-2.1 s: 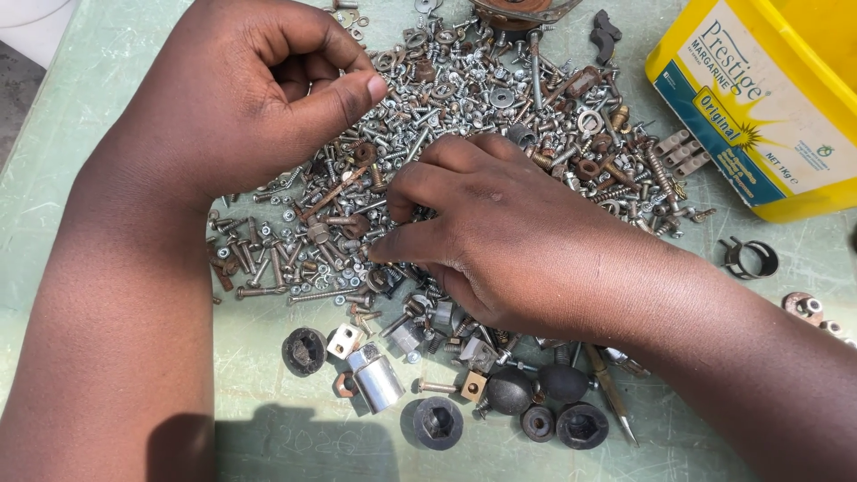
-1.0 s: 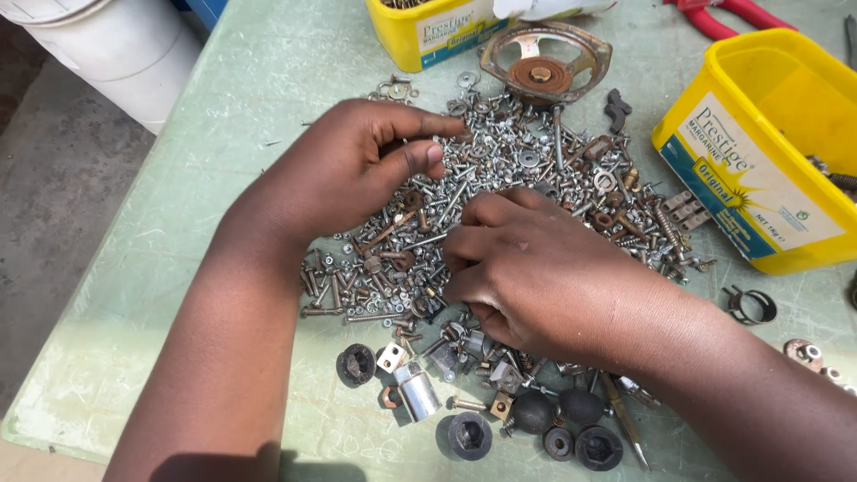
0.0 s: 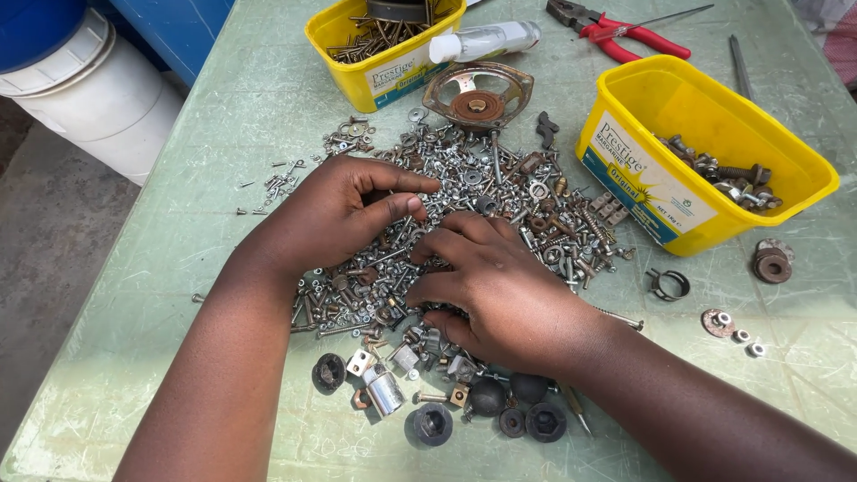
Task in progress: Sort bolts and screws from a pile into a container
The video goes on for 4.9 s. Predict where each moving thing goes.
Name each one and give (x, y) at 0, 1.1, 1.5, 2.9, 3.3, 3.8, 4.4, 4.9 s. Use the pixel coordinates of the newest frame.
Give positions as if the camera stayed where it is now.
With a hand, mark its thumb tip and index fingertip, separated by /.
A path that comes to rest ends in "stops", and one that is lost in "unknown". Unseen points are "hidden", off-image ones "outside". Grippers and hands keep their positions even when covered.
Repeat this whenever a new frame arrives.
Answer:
small silver nut: hidden (467, 241) (468, 244) (481, 217) (481, 217) (485, 217) (491, 217) hidden
short dark bolt: hidden (476, 248) (478, 247) (492, 216) (492, 218) (496, 216) (500, 213) (508, 225)
left hand: (419, 201)/(441, 190) (469, 253)/(486, 233) (468, 259)/(479, 239) (481, 229)/(491, 204) (479, 222)/(488, 205) (485, 230)/(501, 213) (488, 224)/(493, 209) (501, 228)/(508, 217)
right hand: (426, 319)/(414, 304) (478, 260)/(475, 243) (483, 257)/(487, 239) (497, 227)/(501, 213) (497, 229)/(494, 207) (510, 217)/(531, 236) (512, 218)/(507, 200) (519, 207)/(526, 227)

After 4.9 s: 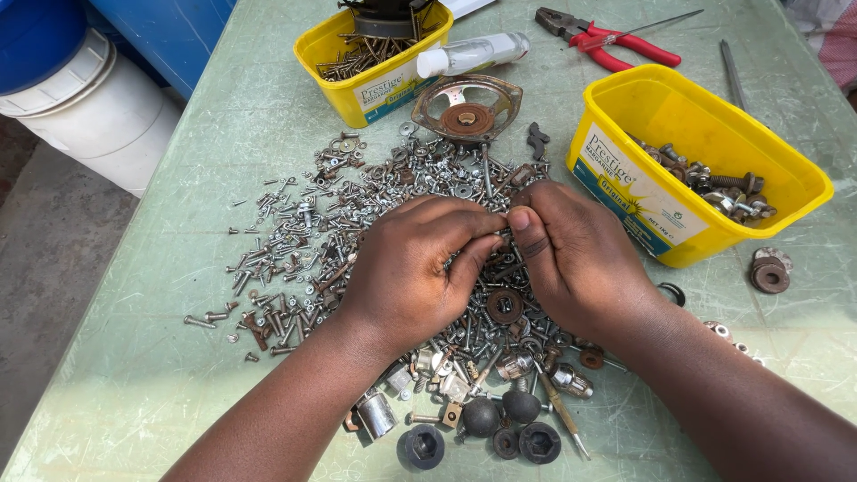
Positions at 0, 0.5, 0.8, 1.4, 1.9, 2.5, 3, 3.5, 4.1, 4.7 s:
left hand: (497, 236)/(504, 225) (504, 247)/(505, 221) (505, 245)/(497, 231) (492, 229)/(469, 251) (463, 214)/(430, 241) (465, 231)/(456, 236) (465, 235)/(462, 229) (366, 187)/(374, 188) (373, 197)/(382, 194) (371, 195)/(378, 193)
right hand: (515, 214)/(523, 233) (522, 208)/(545, 254) (516, 217)/(540, 262) (508, 234)/(502, 227) (495, 255)/(500, 237) (520, 246)/(513, 228) (532, 241)/(524, 222) (524, 248)/(500, 231) (515, 261)/(498, 246) (502, 267)/(492, 253)

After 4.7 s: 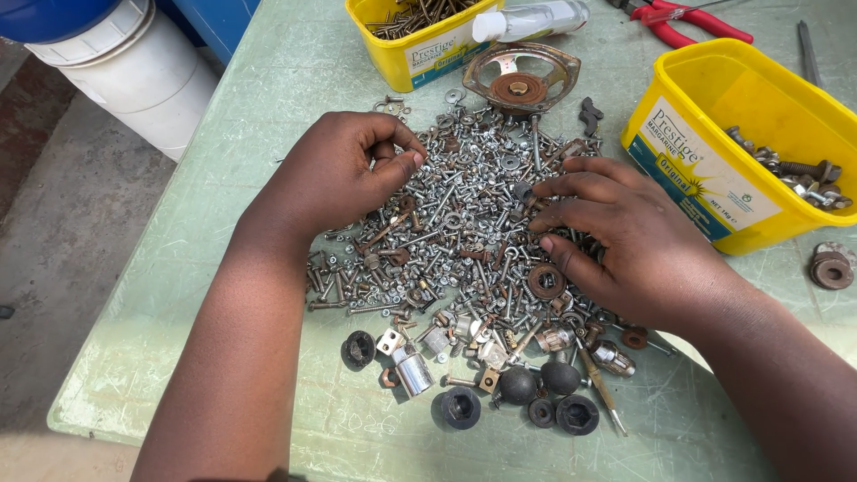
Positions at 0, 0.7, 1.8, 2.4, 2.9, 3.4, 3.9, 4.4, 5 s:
left hand: (414, 162)/(420, 160) (410, 162)/(418, 164) (387, 176)/(386, 187) (382, 184)/(378, 198) (384, 190)/(380, 201) (390, 175)/(391, 183) (348, 105)/(361, 109) (350, 126)/(355, 134) (365, 139)/(368, 145)
right hand: (545, 246)/(534, 230) (504, 323)/(496, 298) (474, 291)/(461, 290) (468, 227)/(451, 195) (471, 235)/(462, 206) (472, 215)/(464, 177) (472, 216)/(473, 163) (473, 216)/(471, 165) (470, 216)/(471, 171)

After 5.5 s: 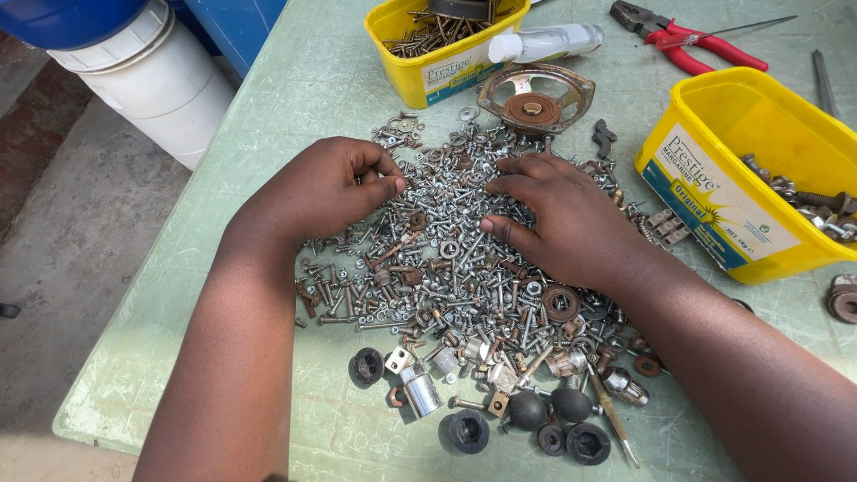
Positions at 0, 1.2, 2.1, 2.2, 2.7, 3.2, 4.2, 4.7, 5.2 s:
left hand: (399, 186)/(400, 194) (350, 128)/(338, 169) (445, 184)/(419, 196) (469, 198)/(441, 204) (503, 231)/(494, 226) (503, 231)/(502, 227) (497, 237)/(497, 233) (494, 240)/(493, 237) (494, 241)/(493, 239)
right hand: (484, 225)/(485, 186) (486, 218)/(484, 193) (597, 199)/(580, 173) (622, 244)/(597, 218) (671, 284)/(643, 272) (682, 285)/(673, 270) (709, 233)/(673, 186) (650, 263)/(618, 239) (642, 285)/(615, 279)

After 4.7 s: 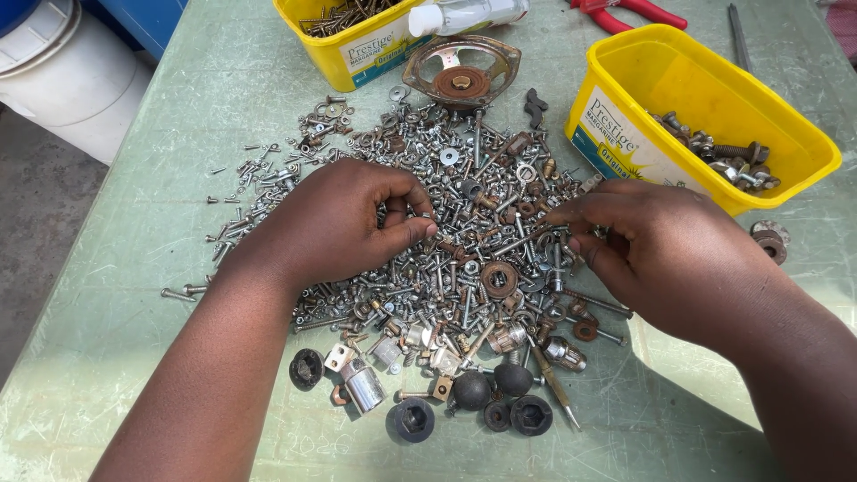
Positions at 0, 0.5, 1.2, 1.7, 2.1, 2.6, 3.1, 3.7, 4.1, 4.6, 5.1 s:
right hand: (581, 239)/(551, 218) (577, 262)/(553, 258) (612, 258)/(587, 254) (584, 260)/(577, 260) (640, 158)/(625, 161) (675, 130)/(654, 126) (655, 143)/(653, 140) (656, 155)/(647, 138) (656, 151)/(657, 157) (628, 242)/(616, 246) (623, 238)/(623, 255)

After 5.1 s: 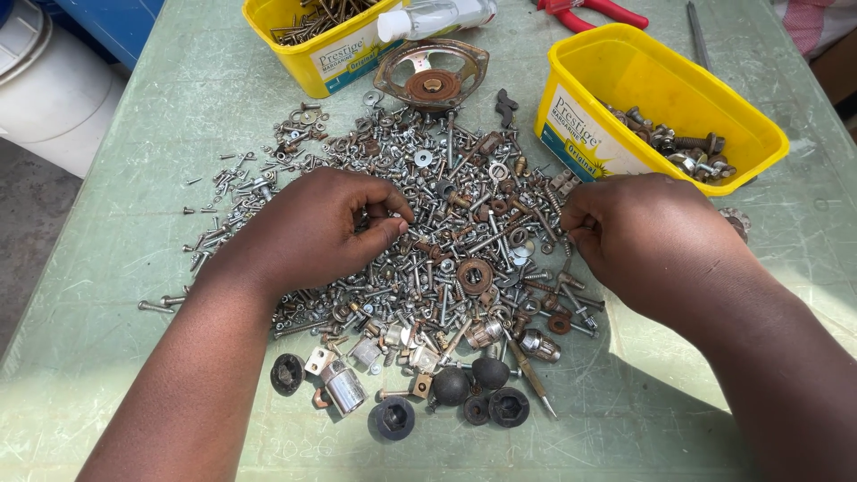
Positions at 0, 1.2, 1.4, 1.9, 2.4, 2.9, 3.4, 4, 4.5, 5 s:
small silver nut: (398, 216) (413, 229) (416, 232) (484, 249) hidden hidden hidden hidden hidden hidden
flat grey metal washer: hidden hidden hidden (504, 251) (496, 241) (501, 235) (506, 231) (508, 240) (603, 265) (689, 287)
left hand: (399, 227)/(408, 226) (401, 226)/(427, 212) (415, 240)/(426, 234) (480, 254)/(493, 242) (489, 248)/(495, 218) (492, 238)/(498, 215) (499, 243)/(489, 236) (490, 242)/(489, 227) (481, 259)/(482, 248) (438, 217)/(440, 204)
right hand: (594, 230)/(595, 247) (610, 258)/(611, 271) (573, 254)/(580, 259) (512, 257)/(513, 251) (498, 256)/(502, 244) (515, 237)/(503, 221) (525, 232)/(512, 202) (534, 245)/(513, 225) (737, 271)/(719, 263) (712, 300)/(721, 278)

